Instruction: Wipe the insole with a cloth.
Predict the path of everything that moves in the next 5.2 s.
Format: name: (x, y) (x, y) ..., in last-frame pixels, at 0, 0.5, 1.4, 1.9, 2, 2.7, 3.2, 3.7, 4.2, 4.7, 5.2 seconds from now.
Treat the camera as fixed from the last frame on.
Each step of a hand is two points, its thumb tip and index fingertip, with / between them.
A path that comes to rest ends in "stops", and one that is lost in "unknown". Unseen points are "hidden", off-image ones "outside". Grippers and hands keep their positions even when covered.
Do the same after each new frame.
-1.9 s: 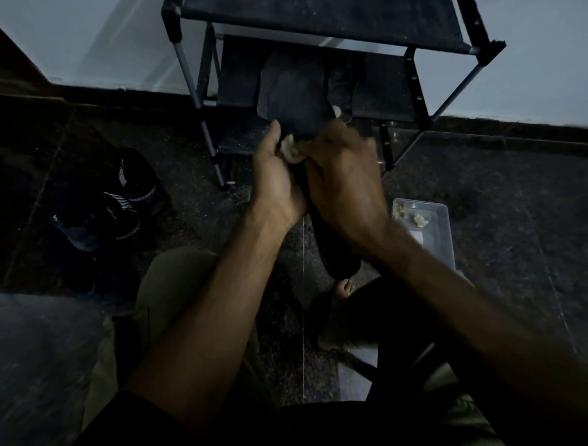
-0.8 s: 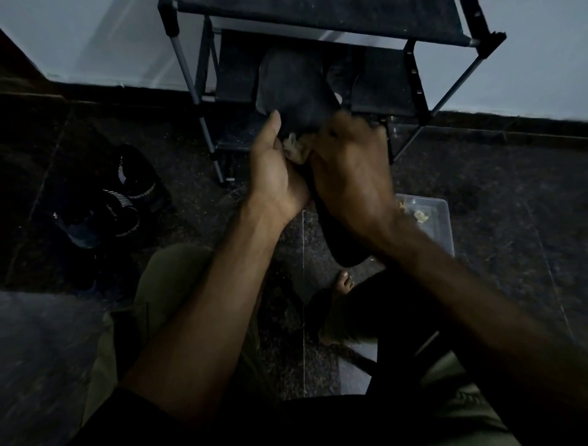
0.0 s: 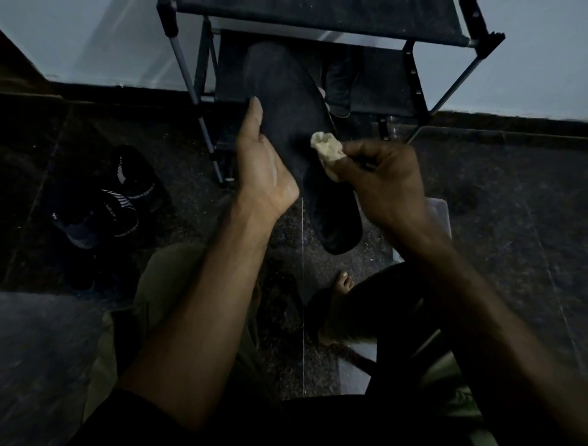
smooth black insole: (304, 147) (315, 143) (316, 159) (322, 160) (330, 160) (319, 167) (328, 169) (323, 170) (322, 171) (327, 171) (313, 158)
crumpled beige cloth: (328, 150) (316, 100) (313, 143) (317, 146) (323, 109) (316, 123) (319, 104) (296, 126) (293, 128) (321, 142) (337, 169)
left hand: (267, 102)/(311, 101) (307, 121)/(333, 115) (306, 128)/(333, 129) (314, 127)/(338, 130) (322, 131)/(343, 128) (329, 142)/(336, 121) (331, 151)/(338, 127) (329, 152)/(339, 134) (329, 152)/(338, 131) (334, 151)/(335, 121) (308, 133)/(311, 117)
right hand: (325, 154)/(322, 152) (334, 104)/(331, 97) (337, 128)/(323, 125) (333, 131)/(322, 131) (349, 95)/(332, 95) (341, 120)/(324, 111) (343, 95)/(328, 93) (316, 116)/(307, 113) (312, 119)/(305, 116) (344, 133)/(326, 127) (339, 170)/(338, 156)

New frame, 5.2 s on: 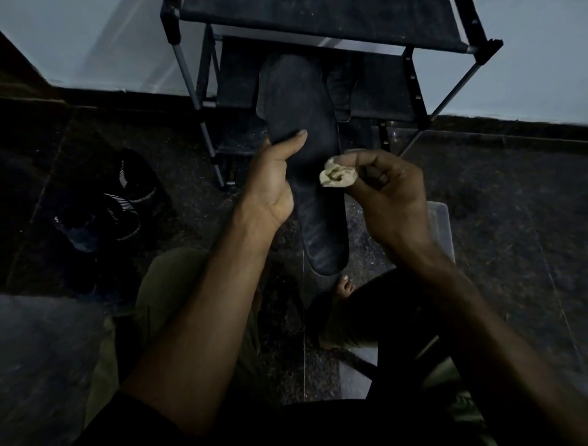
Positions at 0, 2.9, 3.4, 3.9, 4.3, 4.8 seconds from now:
smooth black insole: (313, 164) hidden hidden (317, 143) (304, 127) (297, 123)
crumpled beige cloth: (337, 175) hidden hidden (321, 116) (305, 159) (322, 149)

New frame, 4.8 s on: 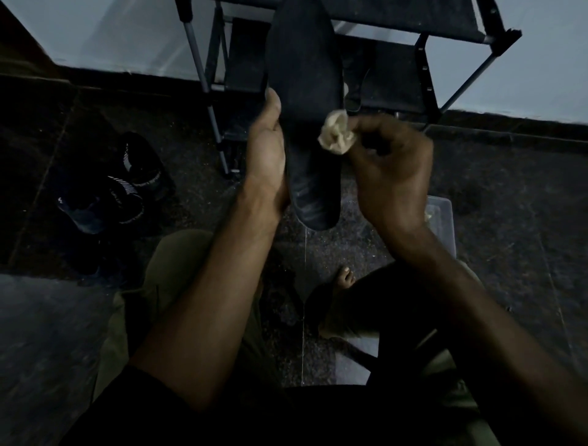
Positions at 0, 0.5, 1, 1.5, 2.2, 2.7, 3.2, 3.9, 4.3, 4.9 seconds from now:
smooth black insole: (310, 107) (318, 88) (308, 85) (301, 82) (311, 87) (316, 98) (292, 91) (278, 90) (286, 90) (299, 90)
crumpled beige cloth: (336, 132) (351, 114) (312, 167) (300, 174) (305, 168) (303, 172) (287, 190) (288, 189) (293, 187) (299, 184)
left hand: (285, 90)/(319, 100) (307, 95)/(360, 102) (294, 95)/(340, 91) (292, 94)/(338, 88) (299, 94)/(346, 95) (301, 97)/(356, 97) (280, 90)/(324, 87) (260, 95)/(301, 87) unknown
right hand: (342, 134)/(342, 123) (352, 116)/(357, 110) (327, 162)/(318, 148) (321, 167)/(312, 159) (315, 150)/(311, 149) (311, 154)/(310, 157) (302, 182)/(295, 170) (307, 185)/(306, 176) unknown

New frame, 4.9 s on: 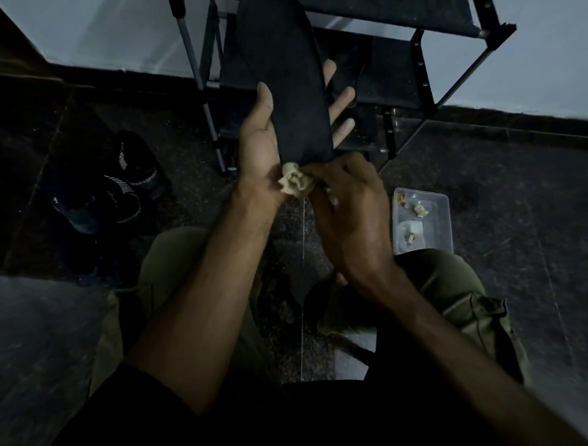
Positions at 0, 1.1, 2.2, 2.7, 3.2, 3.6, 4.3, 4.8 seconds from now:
smooth black insole: (294, 85) (322, 120) (331, 118) (336, 140) (343, 171) (336, 167) (338, 172) (336, 173)
crumpled beige cloth: (295, 180) (338, 113) (321, 147) (355, 122) (354, 111) (331, 132) (337, 98) (329, 111)
left hand: (277, 87)/(327, 82) (313, 101)/(349, 100) (317, 105)/(361, 119) (340, 116)/(369, 112) (324, 116)/(368, 110) (315, 112)/(365, 117) (317, 117)/(358, 113) (328, 117)/(359, 114)
right hand: (312, 180)/(308, 164) (365, 108)/(350, 100) (343, 136)/(330, 128) (367, 120)/(358, 106) (375, 98)/(372, 96) (350, 116)/(340, 112) (362, 90)/(347, 87) (351, 102)/(336, 99)

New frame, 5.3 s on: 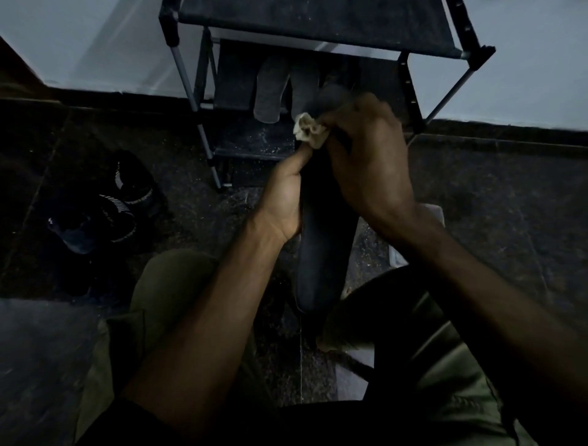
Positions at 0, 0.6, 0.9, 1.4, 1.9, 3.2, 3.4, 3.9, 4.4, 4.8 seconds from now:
smooth black insole: (326, 198) (321, 186) (302, 170) (300, 160) (334, 131) (399, 6) (398, 5) (397, 3) (391, 6) (391, 6)
crumpled beige cloth: (311, 131) (357, 117) (371, 176) (349, 187) (382, 160) (428, 18) (428, 15) (430, 19) (382, 116) (355, 118)
left hand: (314, 142)/(351, 144) (295, 130)/(337, 131) (263, 116)/(306, 111) (258, 105)/(299, 104) (314, 124)/(322, 111) (382, 18)/(378, 6) (380, 16)/(375, 5) (376, 8)/outside (326, 54)/(334, 52) (304, 98)/(311, 99)
right hand: (330, 127)/(318, 122) (357, 125)/(352, 115) (360, 179)/(359, 178) (325, 198)/(319, 190) (364, 164)/(361, 162) (413, 33)/(419, 29) (412, 28)/(424, 28) (414, 26)/(421, 33) (365, 119)/(369, 126) (341, 119)/(342, 127)

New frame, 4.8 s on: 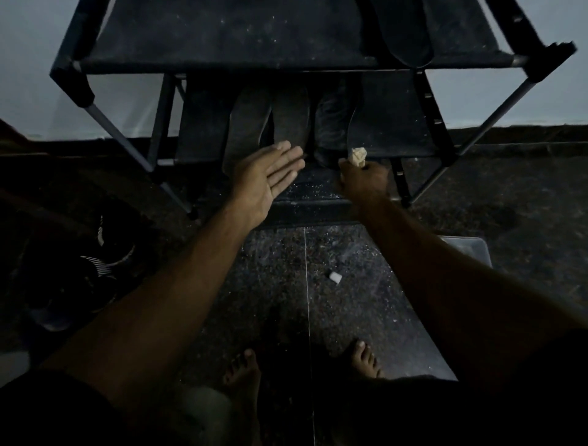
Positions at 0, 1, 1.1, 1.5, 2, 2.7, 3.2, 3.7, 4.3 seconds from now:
crumpled beige cloth: (357, 157) (364, 267) (363, 297) outside (321, 369) (237, 291) (273, 228) (253, 223) (198, 336)
wrinkled black insole: (333, 124) (300, 194) (289, 200) (229, 283) (246, 352) (265, 358) (280, 356) (282, 362) (260, 402)
left hand: (279, 147)/(291, 145) (250, 154)/(321, 161) (227, 139)/(310, 145) (115, 159)/(249, 151) (114, 281)/(231, 252) (169, 294)/(257, 268) (191, 294)/(276, 270) (196, 296)/(274, 269) (194, 300)/(231, 371)
right hand: (339, 160)/(342, 169) (343, 274)/(354, 265) (335, 310)/(342, 291) outside (247, 399)/(282, 357) (238, 291)/(213, 275) (270, 230)/(250, 213) (259, 223)/(235, 206) (207, 338)/(205, 311)

